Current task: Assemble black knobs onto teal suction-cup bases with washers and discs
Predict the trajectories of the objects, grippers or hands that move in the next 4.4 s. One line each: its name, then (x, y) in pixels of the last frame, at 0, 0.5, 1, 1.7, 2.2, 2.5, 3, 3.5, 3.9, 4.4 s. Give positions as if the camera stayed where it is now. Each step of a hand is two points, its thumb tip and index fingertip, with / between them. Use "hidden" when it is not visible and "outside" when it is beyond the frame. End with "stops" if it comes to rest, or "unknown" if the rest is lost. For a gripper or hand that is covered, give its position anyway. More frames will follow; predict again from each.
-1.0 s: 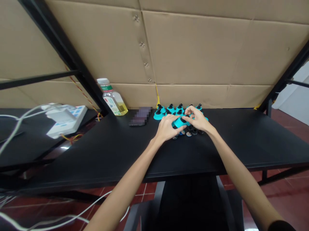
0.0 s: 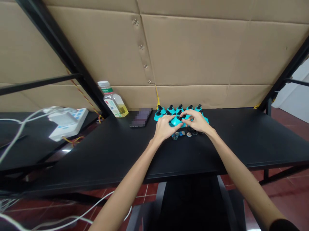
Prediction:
left hand: (182, 124)/(179, 117) (184, 125)/(181, 120) (186, 127)/(182, 119) (186, 128)/(183, 121) (185, 126)/(181, 120) (185, 125)/(181, 119) (186, 126)/(183, 120) (187, 127)/(184, 120) (186, 126)/(187, 125) (186, 127)/(183, 120)
right hand: (183, 120)/(180, 118) (182, 118)/(183, 118) (183, 118)/(184, 119) (182, 119)/(183, 117) (185, 120)/(181, 120) (187, 119)/(181, 118) (185, 119)/(182, 116) (183, 118)/(183, 118) (185, 120)/(182, 116) (184, 119)/(185, 122)

